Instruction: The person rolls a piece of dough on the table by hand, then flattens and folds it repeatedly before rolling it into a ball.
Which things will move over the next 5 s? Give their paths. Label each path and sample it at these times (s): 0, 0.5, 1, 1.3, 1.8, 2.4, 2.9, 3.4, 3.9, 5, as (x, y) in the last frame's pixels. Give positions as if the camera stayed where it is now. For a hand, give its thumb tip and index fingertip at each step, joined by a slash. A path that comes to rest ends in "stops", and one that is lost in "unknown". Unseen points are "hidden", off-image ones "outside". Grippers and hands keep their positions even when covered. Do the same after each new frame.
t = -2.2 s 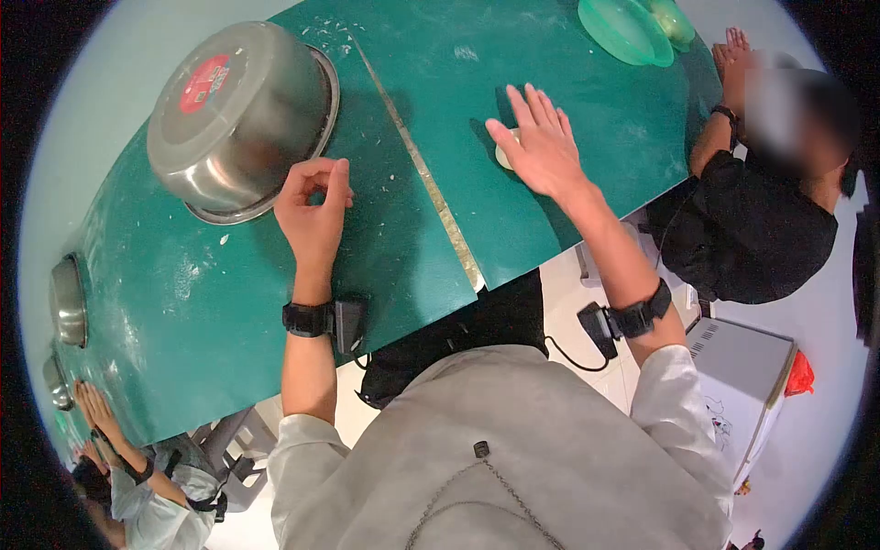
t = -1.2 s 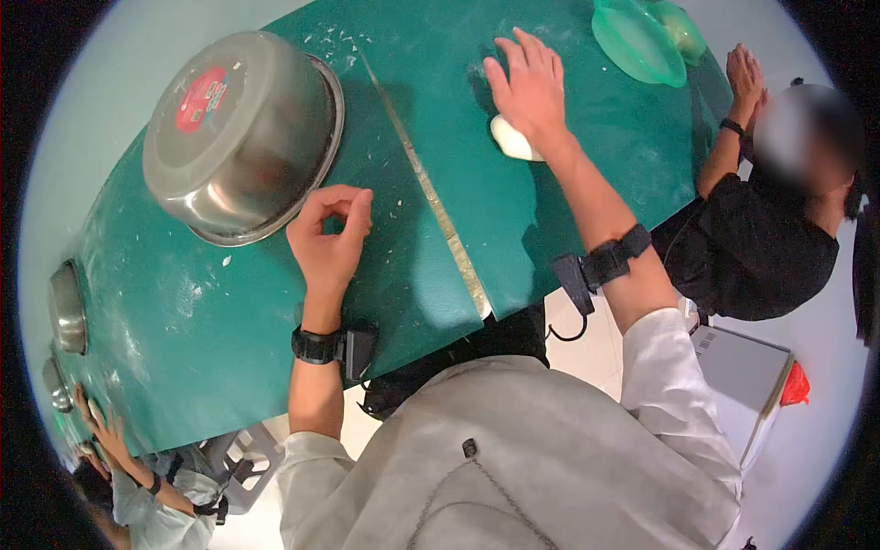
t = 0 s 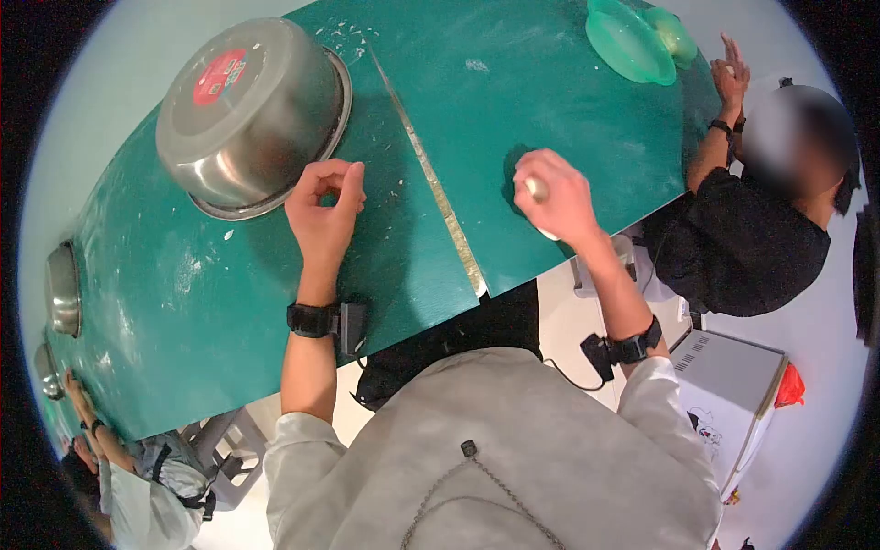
piece of white dough: (542, 203) (533, 162) (537, 205) (548, 223) (527, 162) (522, 162) (566, 200) (532, 154) (549, 178) (557, 202)
left hand: (358, 168)/(351, 169) (364, 168)/(358, 168) (361, 168)/(354, 169) (359, 169)/(352, 170) (366, 167)/(358, 170) (361, 168)/(354, 172) (357, 166)/(352, 168) (368, 159)/(362, 162) (357, 161)/(349, 164) (422, 191)/(425, 183)
right hand: (522, 181)/(529, 171) (498, 92)/(503, 87) (516, 179)/(507, 159) (544, 251)/(556, 194) (495, 146)/(528, 101) (505, 130)/(512, 106) (569, 183)/(571, 167) (503, 90)/(516, 106) (565, 141)/(539, 132) (556, 220)/(561, 186)

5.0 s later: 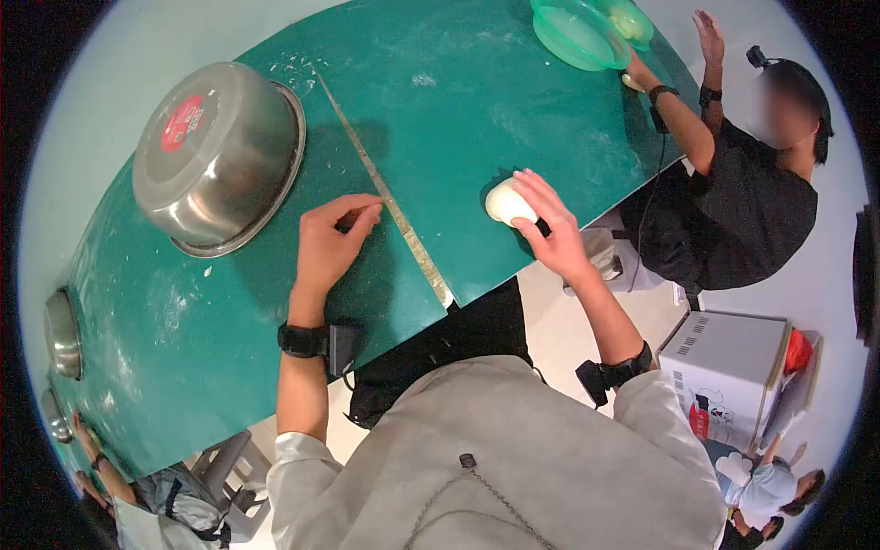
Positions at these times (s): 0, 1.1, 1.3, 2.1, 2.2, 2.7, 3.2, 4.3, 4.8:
piece of white dough: (512, 202) (509, 199) (509, 199) (510, 200) (511, 200) (514, 200) (514, 201) (513, 204) (490, 168)
right hand: (513, 221)/(514, 186) (506, 204)/(507, 194) (507, 204)/(508, 194) (535, 191)/(538, 192) (536, 191)/(540, 195) (541, 193)/(540, 187) (536, 208)/(541, 188) (526, 246)/(528, 205) (461, 158)/(475, 123)

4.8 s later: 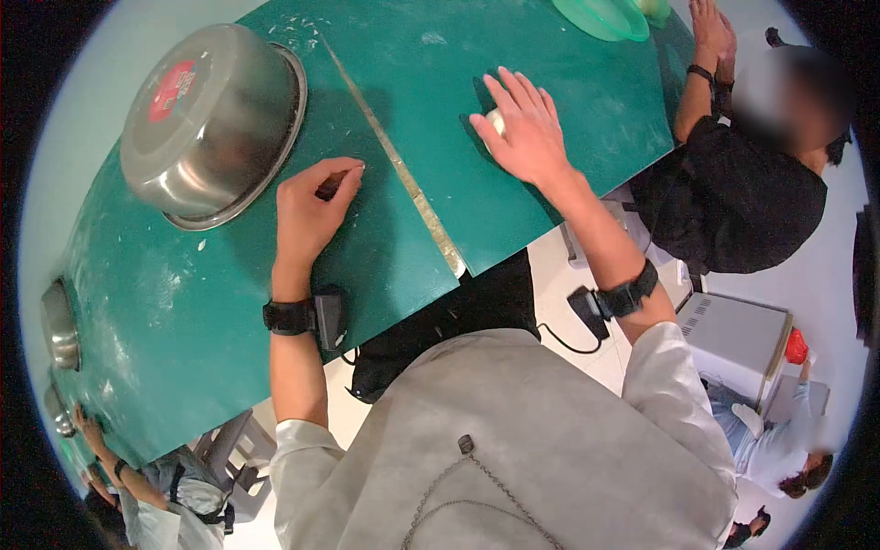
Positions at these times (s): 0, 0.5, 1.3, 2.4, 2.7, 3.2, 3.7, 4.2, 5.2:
piece of white dough: (507, 131) (526, 161) (537, 178) (537, 179) (537, 179) (536, 180) (488, 120) (538, 145) (502, 141)
right hand: (477, 119)/(492, 83) (537, 204)/(550, 154) (572, 195)/(572, 185) (564, 191)/(572, 193) (572, 183)/(582, 179) (551, 194)/(553, 148) (458, 70)/(473, 37) (526, 131)/(530, 114) (507, 109)/(502, 94)

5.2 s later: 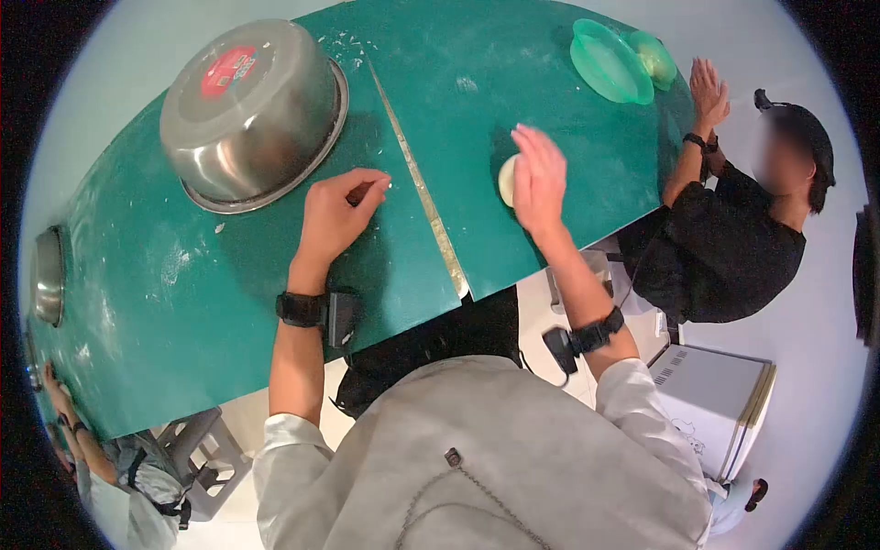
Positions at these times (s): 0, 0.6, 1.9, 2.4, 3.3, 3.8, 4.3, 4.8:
piece of white dough: (516, 181) (507, 185) (545, 193) (514, 210) (501, 175) (506, 172) (519, 190) (491, 159)
left hand: (384, 183)/(383, 178) (388, 186)/(385, 179) (395, 190)/(393, 184) (392, 191)/(389, 185) (392, 191)/(389, 185) (377, 181)/(379, 177) (270, 187)/(274, 186) (267, 188)/(272, 187)
right hand: (523, 155)/(521, 141) (497, 143)/(505, 123) (552, 216)/(546, 177) (488, 210)/(507, 178) (463, 127)/(481, 136) (490, 110)/(494, 112) (534, 182)/(530, 176) (468, 95)/(477, 106)

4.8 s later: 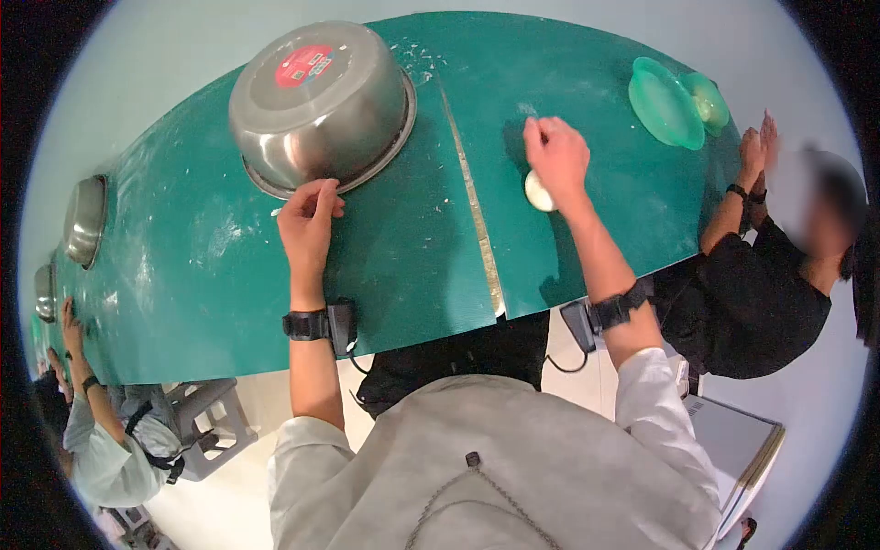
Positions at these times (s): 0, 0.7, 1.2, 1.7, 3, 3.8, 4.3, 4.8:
piece of white dough: (543, 190) (547, 210) (581, 221) (568, 226) (543, 192) (576, 216) (566, 214) (556, 213)
left hand: (330, 184)/(334, 183) (313, 182)/(327, 196) (306, 185)/(322, 197) (305, 185)/(321, 196) (302, 184)/(316, 196) (301, 186)/(315, 196) (300, 184)/(317, 196) (290, 186)/(318, 199)
right hand: (529, 125)/(536, 136) (547, 192)/(544, 179) (577, 217)/(582, 193) (548, 180)/(555, 190) (532, 139)/(539, 127) (563, 223)/(560, 203) (545, 204)/(553, 209) (544, 158)/(547, 160)

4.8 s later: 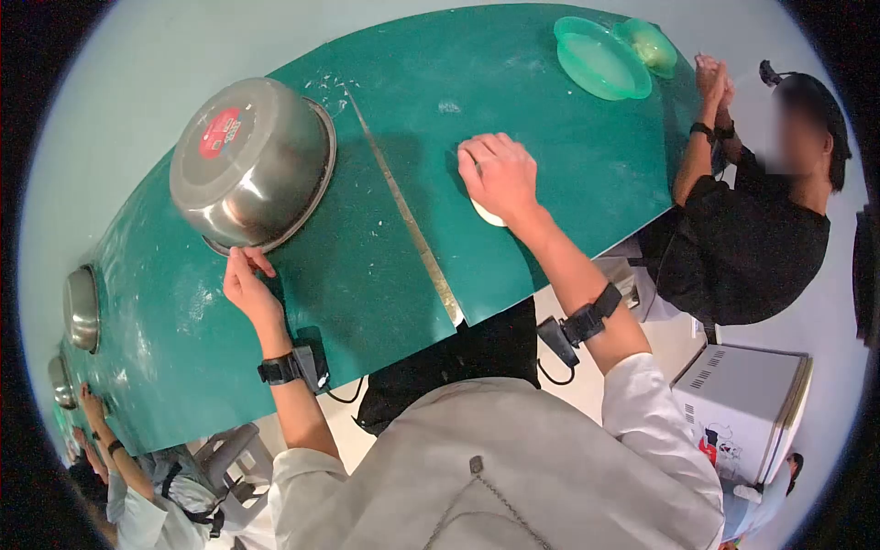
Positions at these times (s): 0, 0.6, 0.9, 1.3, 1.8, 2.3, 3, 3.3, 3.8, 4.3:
piece of white dough: (491, 206) (502, 226) (491, 220) (487, 176) (493, 220) (525, 213) (502, 186) (512, 218) (487, 190) (478, 153)
right hand: (463, 154)/(469, 155) (489, 200)/(501, 199) (462, 209)/(472, 190) (452, 110)/(461, 96) (474, 234)/(479, 212) (519, 197)/(512, 190) (503, 134)/(496, 143) (518, 195)/(515, 195) (475, 148)/(479, 144) (461, 82)/(466, 78)

